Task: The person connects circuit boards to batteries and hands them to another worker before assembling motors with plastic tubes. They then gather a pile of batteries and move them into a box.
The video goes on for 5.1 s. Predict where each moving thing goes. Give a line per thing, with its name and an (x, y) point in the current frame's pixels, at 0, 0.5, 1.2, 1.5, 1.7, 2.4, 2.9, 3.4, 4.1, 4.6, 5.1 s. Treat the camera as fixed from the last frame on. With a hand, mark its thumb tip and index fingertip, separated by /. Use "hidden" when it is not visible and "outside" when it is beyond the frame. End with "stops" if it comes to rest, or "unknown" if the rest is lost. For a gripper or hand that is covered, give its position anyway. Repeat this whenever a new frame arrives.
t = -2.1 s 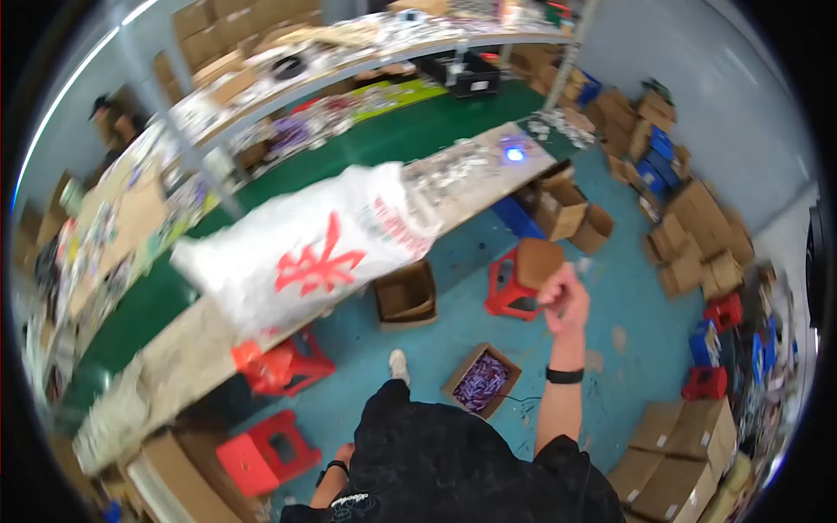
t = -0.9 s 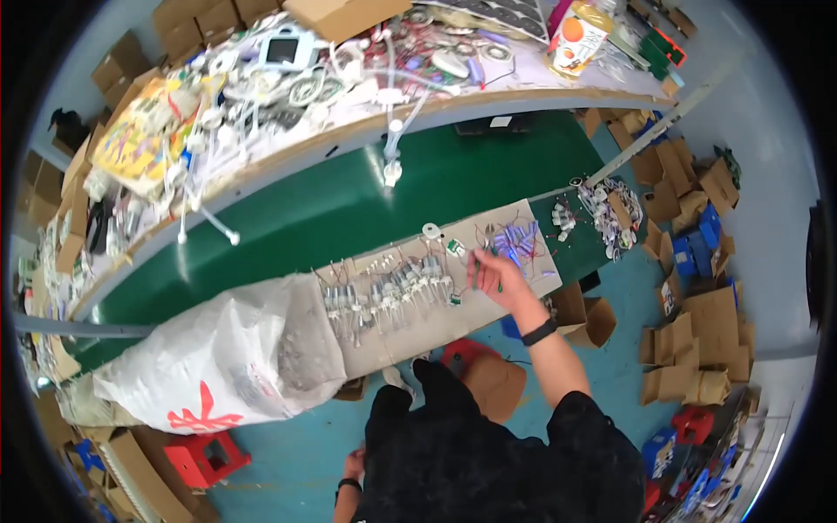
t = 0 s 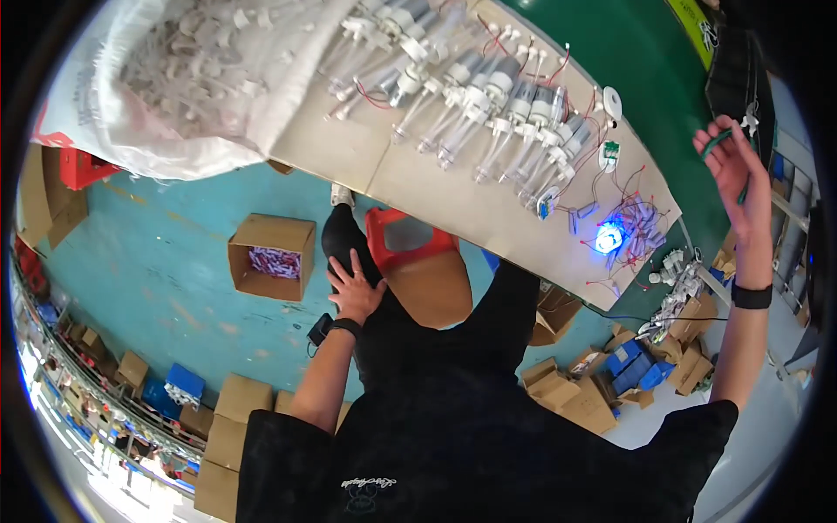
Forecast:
green-handled wire cutters: (732, 144) (721, 298) (664, 372) (686, 311) (706, 240) (709, 215) (714, 168) (716, 93) (726, 53) hidden hidden
red stool with cardboard seat: (421, 268) (421, 268) (455, 242) (441, 238) (443, 263) (461, 260) (485, 256) stops
left hand: (384, 284)/(350, 252) (391, 217)/(364, 182) (455, 274)/(458, 243) (429, 237)/(429, 207) (431, 214)/(430, 185) (481, 218)/(498, 202) (441, 221)/(463, 207) (450, 171)/(439, 140) (450, 183)/(442, 145) (457, 180)/(446, 135) (460, 175)/(456, 133)
right hand: (735, 115)/(722, 118) (734, 293)/(718, 269) (679, 380)/(672, 354) (694, 319)/(686, 287) (714, 251)/(701, 227) (713, 216)/(704, 193) (738, 152)/(721, 152) (739, 105)/(728, 91) (728, 53)/(731, 52) (730, 142)/(726, 122) (630, 278)/(643, 267)

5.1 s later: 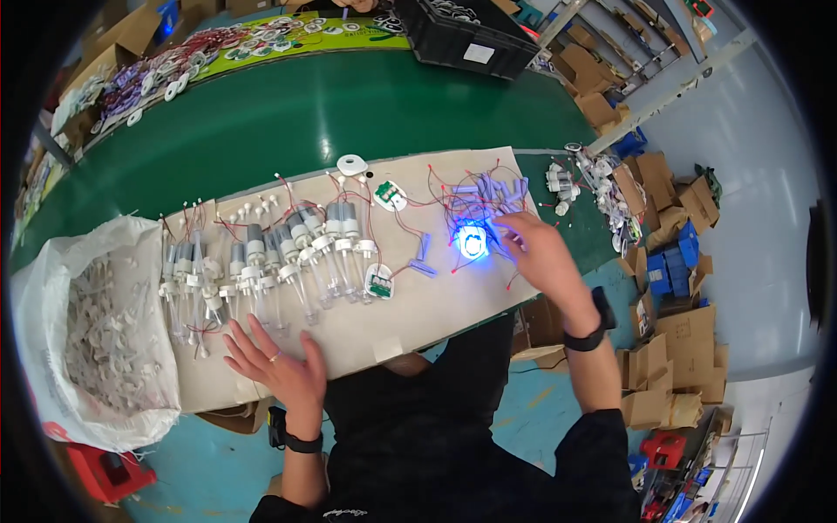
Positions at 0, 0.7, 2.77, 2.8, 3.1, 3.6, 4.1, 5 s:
circuit board assembly with glowing blue cap and battery: (472, 242) (476, 233) (528, 112) (534, 113) (510, 130) (497, 152) (466, 175) (442, 187)
circuit board assembly with white cap and battery: (379, 281) (379, 281) (374, 279) (377, 281) (375, 280) (379, 281) (428, 291) (401, 301)
circuit board assembly with white cap and battery: (390, 196) (390, 196) (571, 53) (569, 54) (496, 75) (454, 125) (390, 193) (443, 158)
left hand: (299, 337)/(250, 316) (288, 332)/(251, 308) (390, 296)/(360, 264) (391, 295)/(361, 263) (378, 296)/(357, 266) (380, 298)/(368, 264) (426, 310)/(425, 266) (397, 321)/(395, 277)
right hand: (503, 241)/(499, 220) (474, 219)/(471, 210) (579, 61)/(574, 34) (576, 62)/(572, 34) (496, 88)/(489, 59) (459, 143)/(443, 115) (446, 198)/(424, 183) (405, 209)/(377, 185)

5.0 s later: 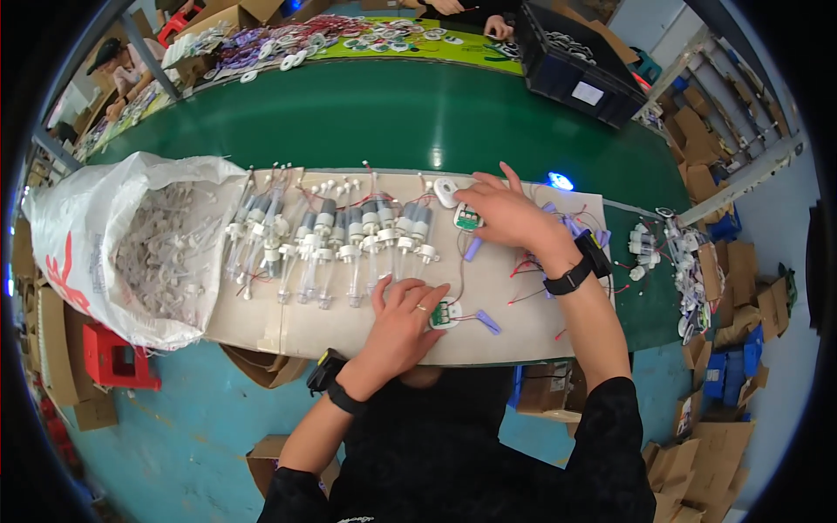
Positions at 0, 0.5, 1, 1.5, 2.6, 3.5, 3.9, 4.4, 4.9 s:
circuit board assembly with glowing blue cap and battery: (504, 207) (536, 161) stops
circuit board assembly with white cap and battery: (445, 314) (455, 248) (448, 93) (394, 100) (397, 103) (380, 110) (381, 113) (397, 110) (400, 107)
circuit board assembly with white cap and battery: (526, 186) (560, 174) (530, 187) (480, 215) stops
grey pump motor with plastic tube: (421, 229) (421, 229) (421, 229) (421, 229) (430, 213) (494, 124) (486, 123) stops
left hand: (437, 333)/(446, 288) (455, 274)/(463, 212) (444, 101)/(446, 56) (387, 102)/(384, 67) (397, 107)/(397, 73) (377, 119)/(383, 96) (374, 118)/(381, 96) (391, 105)/(396, 94) (397, 105)/(403, 99)
right hand: (480, 228)/(459, 198) (558, 190)/(559, 161) (531, 199)/(527, 169) (464, 239)/(457, 230) (430, 223)/(459, 205) (458, 137)/(450, 123) (443, 143)/(439, 142) (425, 111)/(423, 110) (418, 109)/(418, 109)

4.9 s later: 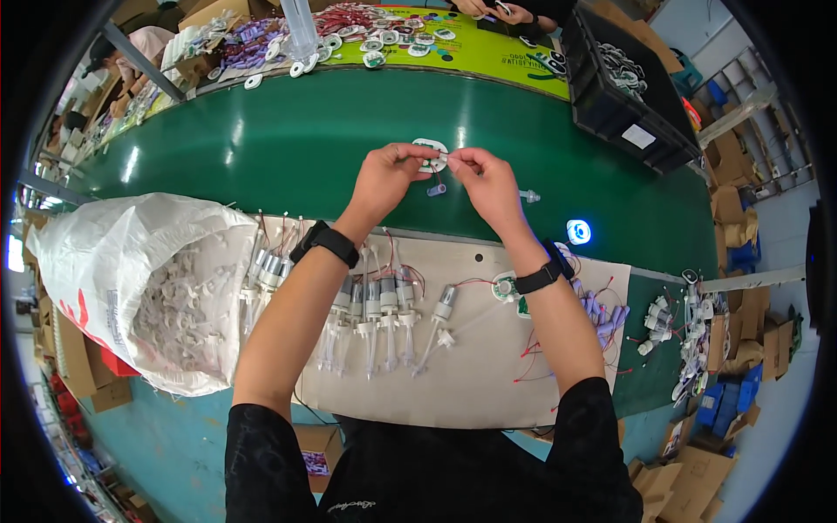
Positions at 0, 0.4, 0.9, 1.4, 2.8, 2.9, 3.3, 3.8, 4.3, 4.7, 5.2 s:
circuit board assembly with glowing blue cap and battery: (578, 231) (578, 231) (578, 231) (578, 231) (578, 231) (578, 231) (578, 231) (578, 231) (578, 231) (549, 205) (480, 159)
circuit board assembly with white cap and battery: (429, 157) (432, 163) (437, 156) (437, 157) (397, 209) (399, 210) (392, 192) (476, 74) (483, 64) stops
grey pump motor with plastic tube: (526, 196) (524, 195) (523, 195) (520, 194) (560, 195) (563, 197) (563, 171) (605, 178) (672, 173) (696, 201) (650, 198)
left hand: (426, 155)/(433, 145) (438, 162)/(431, 162) (430, 158)/(429, 136) (431, 159)/(432, 138) (394, 204)/(389, 197) (399, 208)/(394, 201) (420, 215)/(409, 211) (479, 51)/(466, 58) (517, 181)/(514, 161) (550, 219)/(540, 188) (480, 157)/(460, 140)
right hand: (451, 163)/(450, 159) (450, 166)/(450, 161) (453, 160)/(455, 152) (451, 158)/(451, 151) (595, 131)/(587, 118) (593, 130)/(585, 118) (615, 123)/(604, 112) (638, 126)/(626, 113) (719, 121)/(707, 106) (743, 154)/(735, 141) (697, 144)/(688, 131)

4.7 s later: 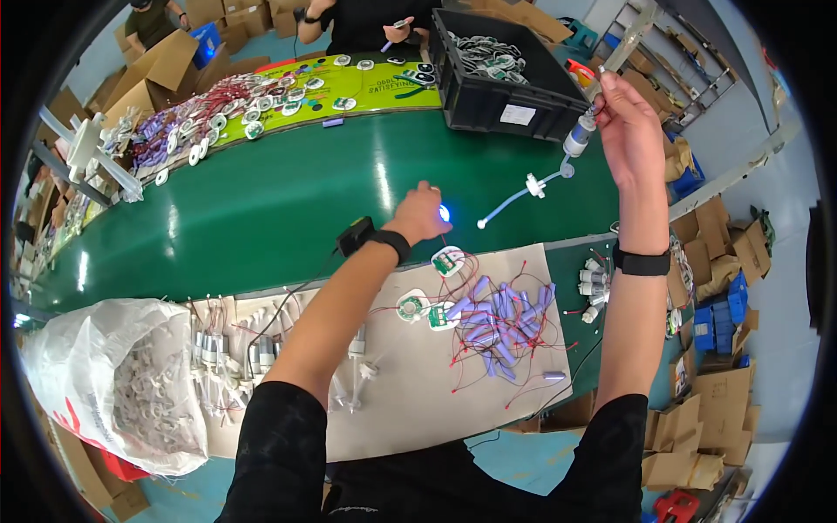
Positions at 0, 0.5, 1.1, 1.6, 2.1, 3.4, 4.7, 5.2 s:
circuit board assembly with glowing blue cap and battery: (443, 214) (356, 262) stops
circuit board assembly with white cap and battery: (447, 261) (447, 261) (372, 252) (305, 280) (360, 277) (317, 202) stops
grey pump motor with plastic tube: (569, 154) (518, 171) (525, 181) (539, 182) (525, 188) (455, 190) (475, 130) (385, 220)
left hand: (451, 227)/(435, 201) (365, 192)/(345, 181) (354, 275)/(349, 250) (272, 290)/(271, 258) (370, 323)/(361, 288) (313, 215)/(308, 181) (303, 197)/(309, 185) (305, 194)/(309, 182)
right hand: (613, 82)/(602, 73) (556, 96)/(546, 88) (557, 103)/(548, 93) (571, 110)/(560, 101) (554, 119)/(545, 111) (441, 137)/(435, 132) (476, 70)/(468, 61) (339, 192)/(341, 188)

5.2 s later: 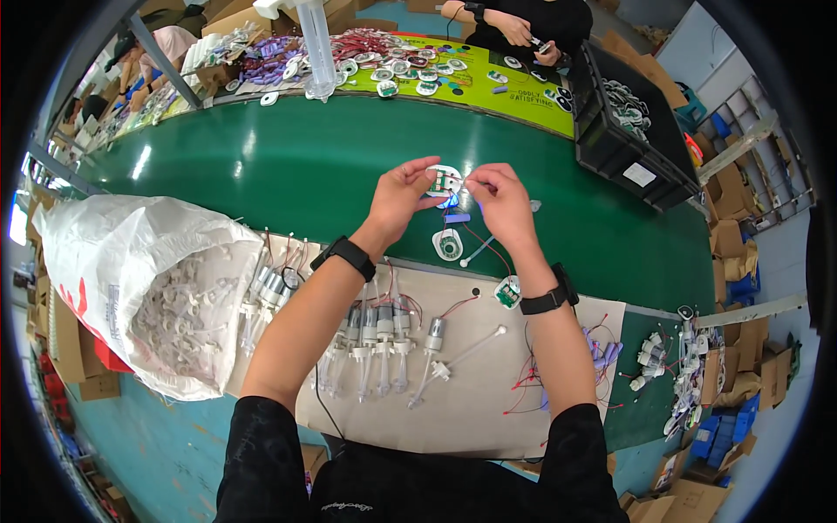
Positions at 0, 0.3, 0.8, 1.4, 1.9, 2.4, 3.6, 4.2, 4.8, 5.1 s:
circuit board assembly with glowing blue cap and battery: (500, 277) (500, 277) (500, 277) (500, 277) (500, 277) (500, 277) (523, 290) (563, 210) (516, 212) (504, 207)
circuit board assembly with white cap and battery: (443, 184) (445, 185) (449, 186) (438, 178) (497, 77) (495, 92) (475, 109) stops
grey pump motor with plastic tube: (504, 229) (497, 225) (489, 227) (505, 216) (603, 227) (635, 265) (602, 230) (621, 219) (557, 223) (541, 229)
left hand: (433, 173)/(438, 163) (441, 174)/(445, 162) (450, 184)/(451, 164) (436, 170)/(436, 154) (487, 66)/(488, 54) (482, 79)/(478, 70) (494, 305)/(483, 257) (522, 210)/(528, 178) (476, 206)/(482, 187) (472, 192)/(476, 180)
right hand: (469, 185)/(471, 181) (459, 186)/(460, 182) (461, 186)/(461, 180) (519, 169)/(517, 167) (633, 176)/(628, 164) (667, 215)/(664, 207) (643, 187)/(636, 177) (668, 176)/(660, 165) (578, 178)/(572, 168) (542, 191)/(537, 186)

